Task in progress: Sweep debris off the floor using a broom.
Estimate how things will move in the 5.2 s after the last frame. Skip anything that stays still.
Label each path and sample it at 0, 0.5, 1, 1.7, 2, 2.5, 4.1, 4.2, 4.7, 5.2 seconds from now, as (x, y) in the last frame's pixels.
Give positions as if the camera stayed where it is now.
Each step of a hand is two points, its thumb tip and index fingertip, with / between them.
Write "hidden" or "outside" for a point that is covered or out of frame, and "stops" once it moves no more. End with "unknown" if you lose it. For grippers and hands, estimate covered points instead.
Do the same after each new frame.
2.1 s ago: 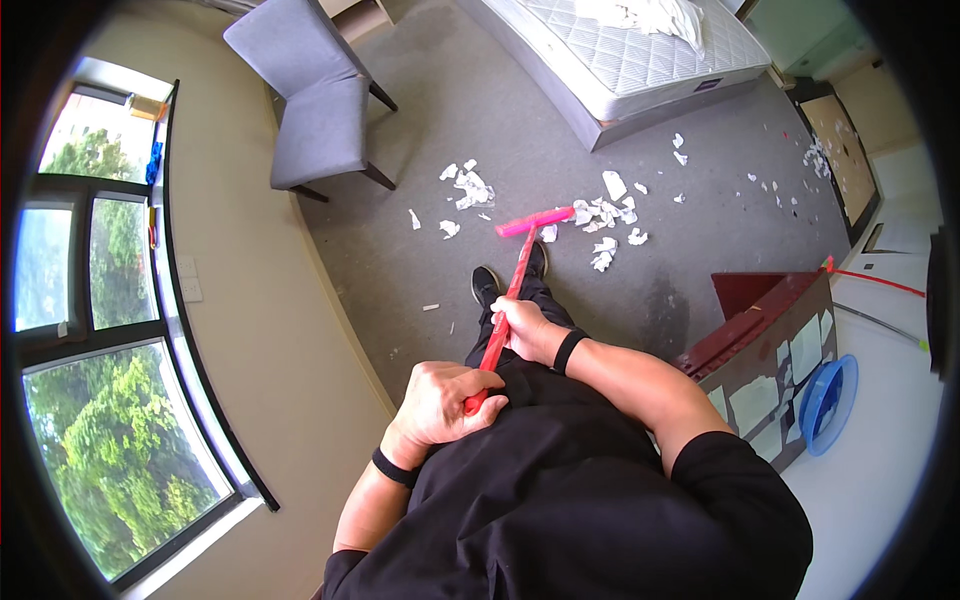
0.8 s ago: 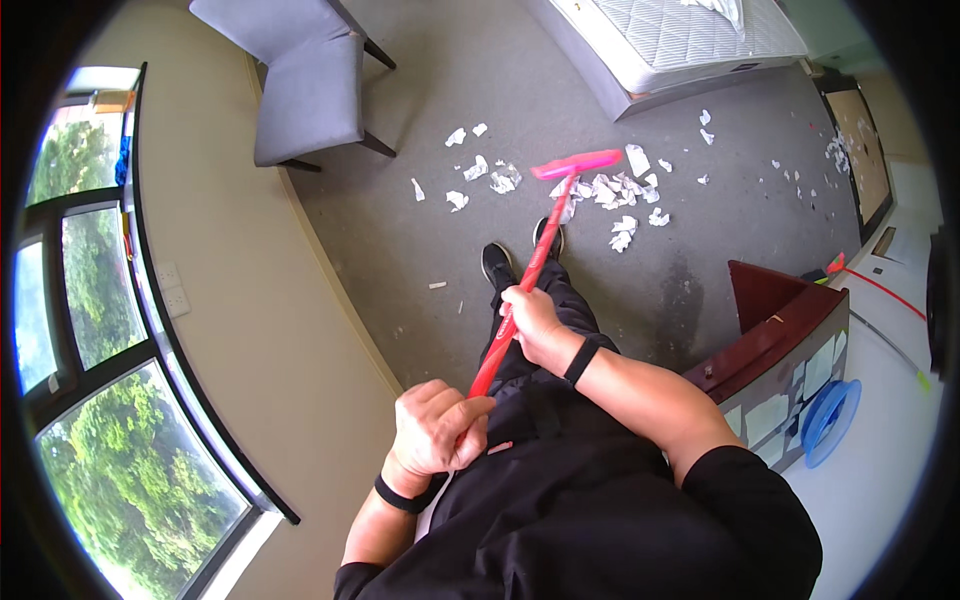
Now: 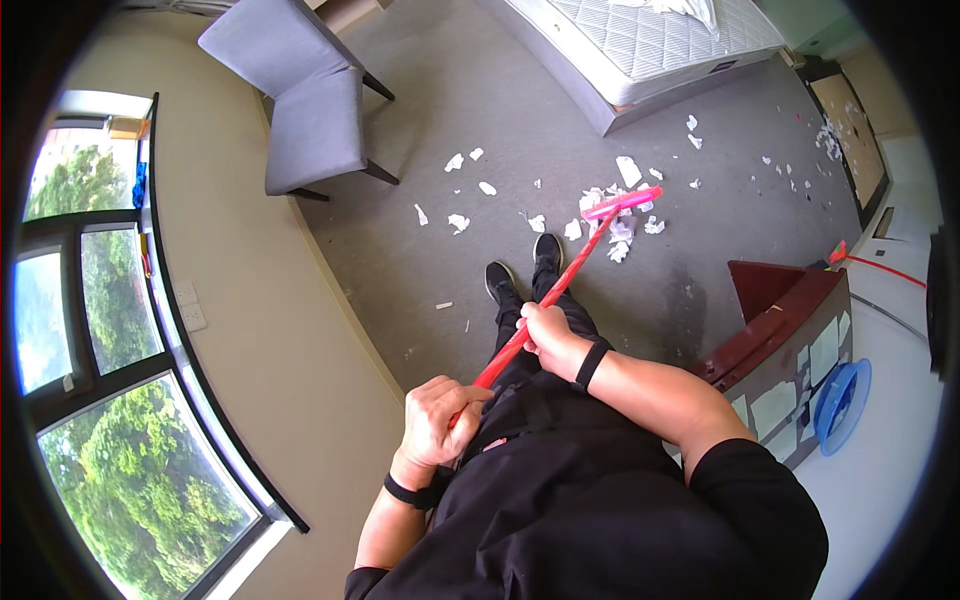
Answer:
red broom with pink head: (562, 282) (482, 248) (537, 264) (519, 269) (525, 264) (439, 239) (498, 290) (491, 289) (560, 282) (495, 305)
left hand: (478, 404)/(485, 397) (489, 384)/(489, 370) (461, 402)/(467, 395) (479, 409)/(485, 401) (458, 407)/(466, 398) (447, 360)/(445, 344) (470, 443)/(474, 436) (475, 443)/(475, 433) (483, 423)/(490, 414) (497, 442)/(494, 428)
right hand: (524, 308)/(522, 317) (466, 284)/(467, 295) (497, 302)/(495, 313) (494, 310)/(494, 322) (494, 302)/(494, 312) (429, 275)/(430, 284) (467, 335)/(470, 343) (463, 335)/(467, 343) (513, 319)/(511, 327) (472, 335)/(475, 340)

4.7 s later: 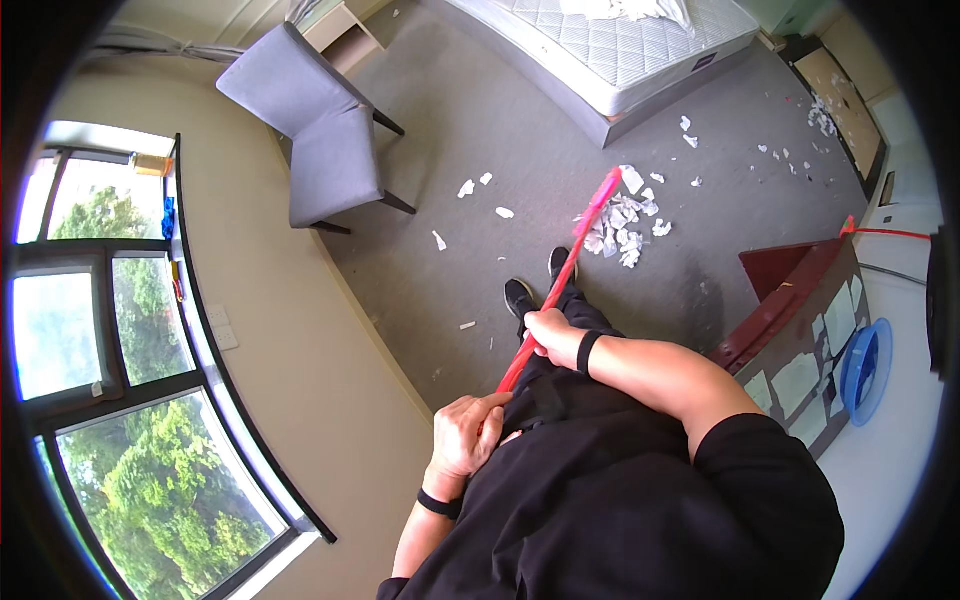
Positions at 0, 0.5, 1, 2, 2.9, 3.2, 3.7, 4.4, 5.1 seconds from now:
red broom with pink head: (564, 276) (506, 302) (545, 264) (522, 284) (552, 296) (569, 293) (545, 296) (582, 297) (572, 315)
pile of white paper scraps: (619, 223) (621, 226) (621, 226) (621, 226) (621, 226) (632, 240) (644, 250) (640, 246) (624, 231)
left hand: (500, 408)/(507, 399) (513, 422)/(510, 409) (485, 403)/(491, 391) (510, 420)/(512, 402) (510, 423)/(515, 409) (518, 415)/(528, 399) (519, 422)/(520, 409) (521, 419)/(528, 408) (515, 421)/(521, 404)
right hand: (527, 320)/(526, 329) (490, 338)/(493, 343) (515, 304)/(515, 313) (504, 315)/(503, 322) (518, 329)/(521, 338) (529, 331)/(534, 337) (510, 332)/(519, 342) (535, 330)/(540, 338) (543, 324)/(551, 330)

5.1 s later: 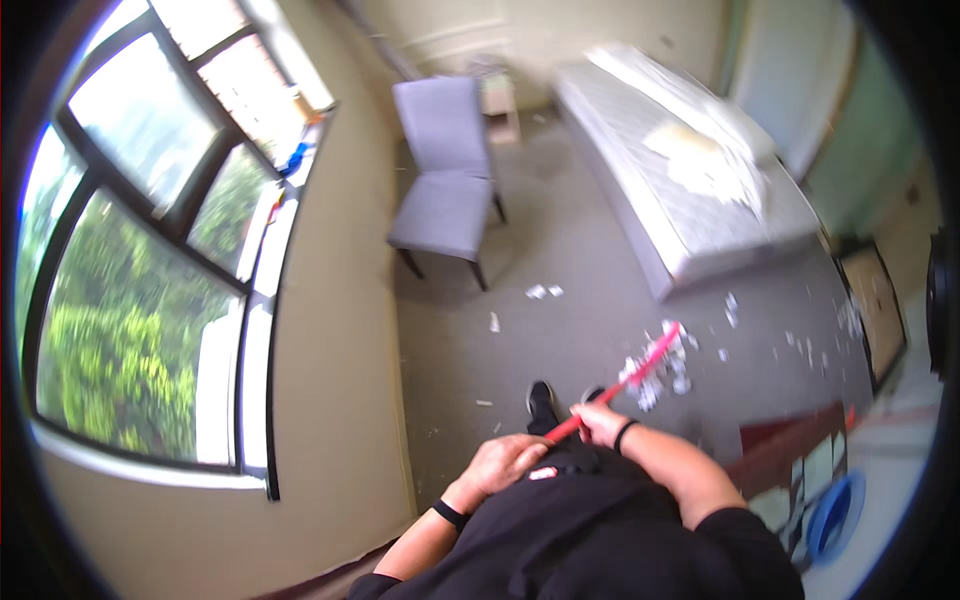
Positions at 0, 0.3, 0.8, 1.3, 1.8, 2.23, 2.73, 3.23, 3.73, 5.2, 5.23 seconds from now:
red broom with pink head: (606, 396) (615, 404) (570, 377) (582, 371) stops
left hand: (541, 450)/(547, 442) (550, 440)/(556, 438) (569, 442)/(564, 428) (571, 441)/(567, 435) stops
right hand: (570, 408)/(575, 415) (578, 412)/(581, 417) (558, 391)/(569, 397) (551, 397)/(551, 402) (557, 398)/(556, 402) (554, 400)/(555, 405) (553, 400)/(553, 407) (554, 399)/(555, 406) stops

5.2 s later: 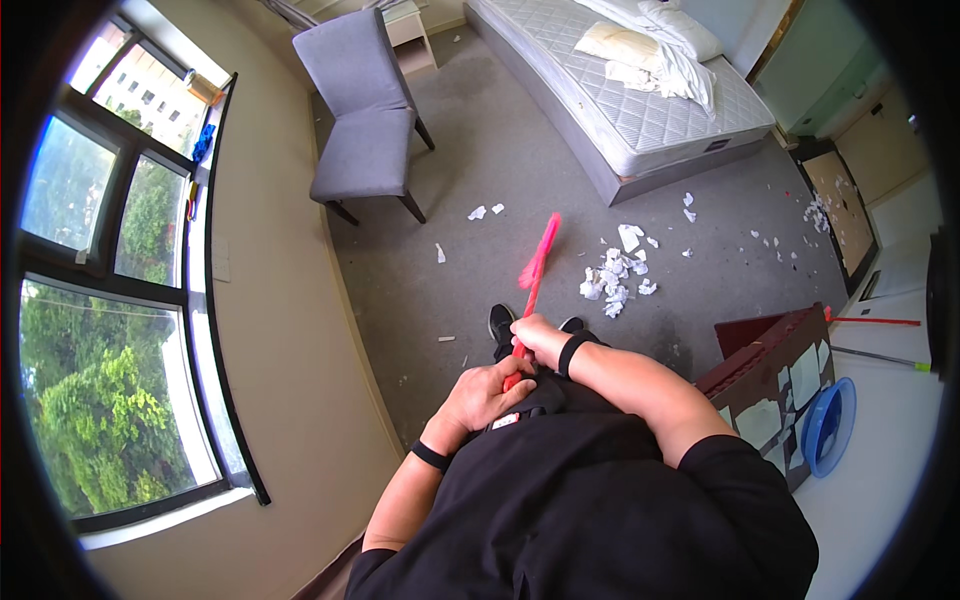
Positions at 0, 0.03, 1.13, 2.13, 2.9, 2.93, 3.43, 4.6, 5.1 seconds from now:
red broom with pink head: (533, 294) (532, 294) (556, 286) (586, 285) (630, 247) (631, 245) (629, 215) (661, 189) (665, 190)
left hand: (532, 387)/(526, 371) (531, 387)/(526, 372) (514, 383)/(515, 376) (519, 357)/(525, 346) (589, 275)/(598, 268) (591, 272)/(599, 265) (591, 238)/(598, 223) (622, 206)/(624, 203) (624, 178)/(619, 181)
right hand: (510, 324)/(511, 335) (511, 324)/(511, 335) (519, 316)/(520, 324) (521, 303)/(521, 317) (565, 250)/(559, 269) (566, 248)/(561, 268) (580, 224)/(571, 243) (772, 331)/(791, 334) (748, 366)/(767, 371)

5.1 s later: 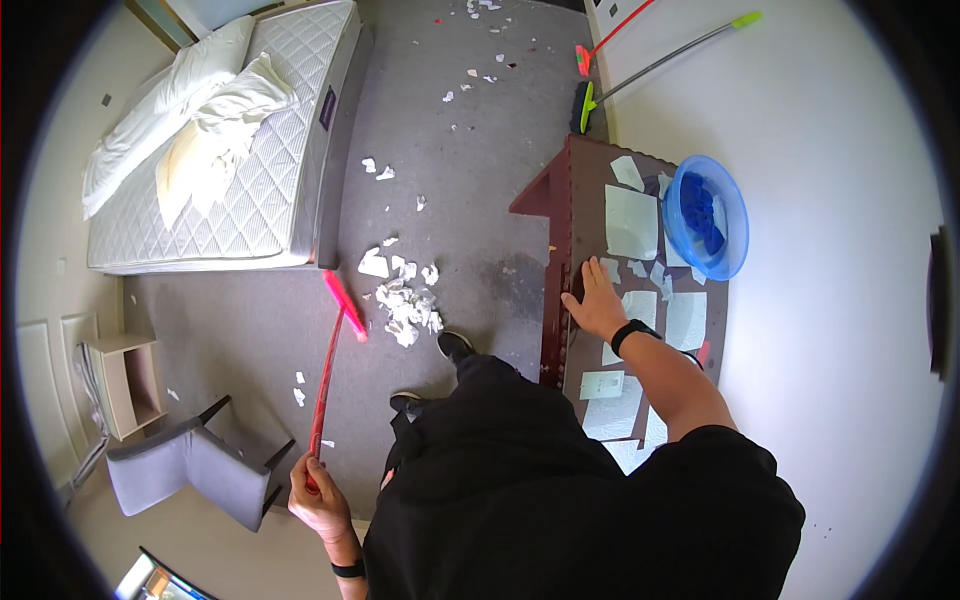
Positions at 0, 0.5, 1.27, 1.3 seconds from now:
red broom with pink head: (326, 375) (319, 401) (359, 439) (362, 437)
left hand: (308, 461)/(309, 457) (315, 472)/(312, 467) (397, 517)/(387, 520) (402, 516)/(392, 518)
right hand: (567, 297)/(590, 263) (528, 289)/(535, 265) (383, 445)/(387, 445) (386, 442)/(391, 442)

